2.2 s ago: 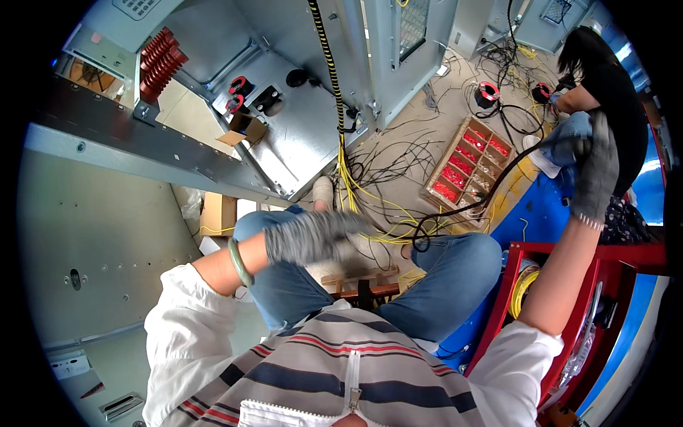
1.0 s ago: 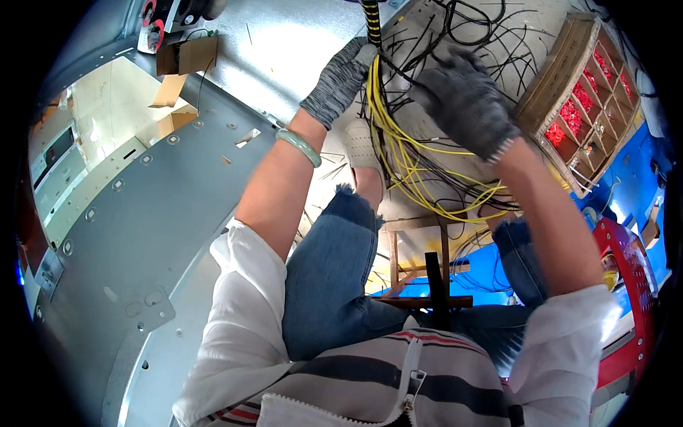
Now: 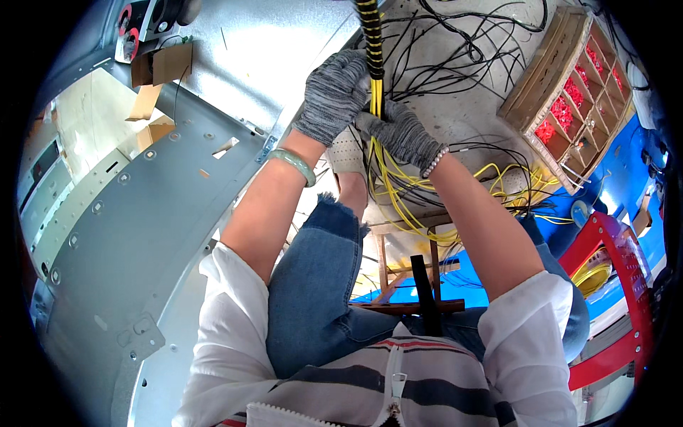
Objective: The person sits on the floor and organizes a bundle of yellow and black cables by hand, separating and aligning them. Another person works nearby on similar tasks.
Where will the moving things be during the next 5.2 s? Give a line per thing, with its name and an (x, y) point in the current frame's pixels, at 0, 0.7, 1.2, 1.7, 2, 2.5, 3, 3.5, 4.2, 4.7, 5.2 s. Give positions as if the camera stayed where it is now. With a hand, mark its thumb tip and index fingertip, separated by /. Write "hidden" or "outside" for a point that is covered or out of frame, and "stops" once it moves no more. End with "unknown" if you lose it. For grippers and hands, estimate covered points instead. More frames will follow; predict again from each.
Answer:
yellow and black cable bundle: (377, 107) (386, 113) (358, 100) (356, 115) (364, 125) (367, 124) (353, 126) (361, 125) (379, 108) (387, 107) (364, 123)
black spiral cable wrap: (464, 37) (417, 33) (534, 89) (465, 89) (402, 96) (389, 107) (530, 84) (468, 105) (464, 111) (462, 117) (460, 105)
left hand: (366, 76)/(368, 60) (395, 93)/(391, 88) (356, 52)/(345, 54) (351, 56)/(351, 58) (369, 68)/(365, 64) (362, 67)/(363, 68) (340, 57)/(336, 59) (356, 75)/(354, 58) (360, 89)/(356, 75) (417, 145)/(411, 133) (357, 63)/(354, 62)
right hand: (361, 119)/(363, 121) (361, 111)/(365, 106) (654, 184)/(643, 155) unknown

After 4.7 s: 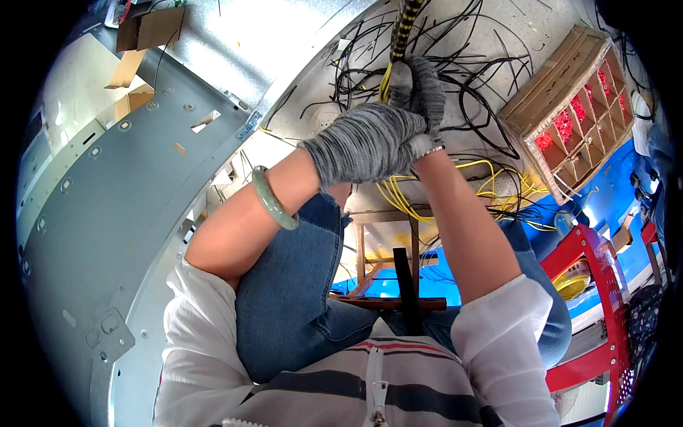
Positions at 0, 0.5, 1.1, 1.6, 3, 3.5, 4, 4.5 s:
yellow and black cable bundle: (388, 91) (361, 105) (353, 113) (370, 112) (350, 109) (351, 122) (373, 109) (403, 76)
black spiral cable wrap: (470, 112) (463, 100) (491, 136) (474, 115) (544, 95) (460, 114) (469, 109) (457, 42)
left hand: (418, 135)/(412, 121) (362, 41)/(358, 39) (361, 52)/(356, 38) (368, 68)/(368, 54) (350, 32)/(354, 33) (358, 52)/(355, 42) (363, 69)/(361, 53) outside
right hand: (396, 66)/(397, 59) (525, 90)/(527, 77) (587, 136)/(591, 98) (361, 101)/(361, 94) (627, 162)/(624, 159) (570, 131)/(574, 94) (361, 99)/(363, 90) (385, 13)/(392, 8)

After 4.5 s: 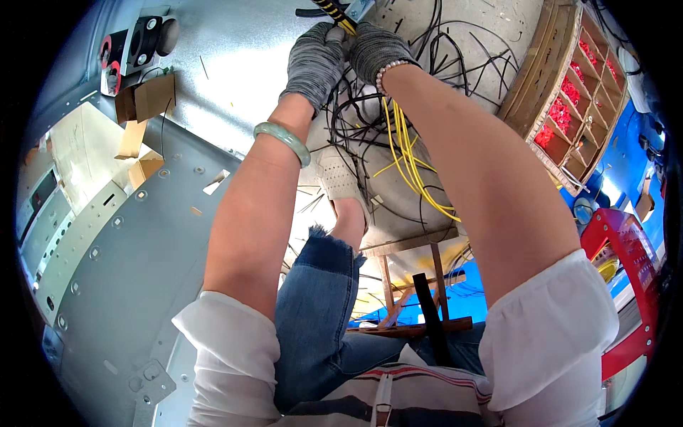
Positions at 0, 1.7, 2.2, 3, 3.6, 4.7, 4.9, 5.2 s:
yellow and black cable bundle: (393, 107) (350, 155) (367, 145) (398, 95) (394, 124) (344, 157) (349, 163) (358, 171)
black spiral cable wrap: (438, 59) (453, 127) (433, 134) (387, 121) (461, 131) (534, 139) (544, 141) (540, 129)
left hand: (344, 28)/(346, 33) (338, 92)/(330, 83) (356, 113)/(352, 92) (360, 10)/(345, 12) (398, 123)/(410, 145) (328, 102)/(321, 104) (338, 108)/(329, 104) (356, 128)/(351, 121)
right hand: (361, 45)/(367, 39) (635, 140)/(631, 114) (354, 141)/(360, 129) (369, 42)/(372, 36) (368, 100)/(382, 83) unknown

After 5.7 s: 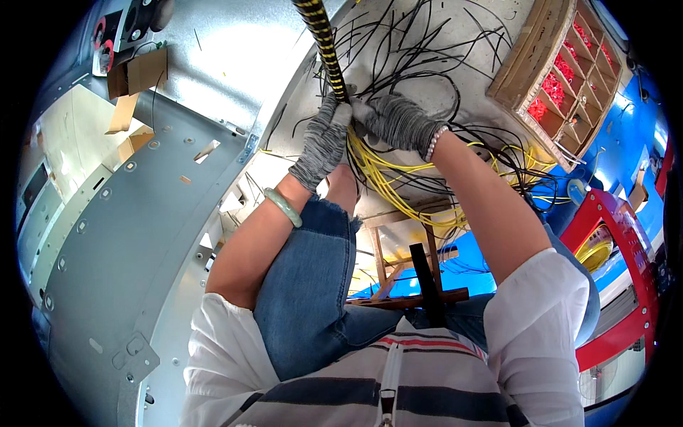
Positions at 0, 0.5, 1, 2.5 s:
yellow and black cable bundle: (354, 139) (354, 144) (357, 142) (370, 138)
black spiral cable wrap: (454, 101) (454, 95) (474, 138) (445, 125)
left hand: (351, 104)/(357, 93) (357, 104)/(355, 99) (354, 122)/(351, 99) (338, 98)/(334, 86)
right hand: (354, 112)/(363, 118) (385, 107)/(381, 94) (358, 105)/(362, 128) (350, 107)/(360, 101)

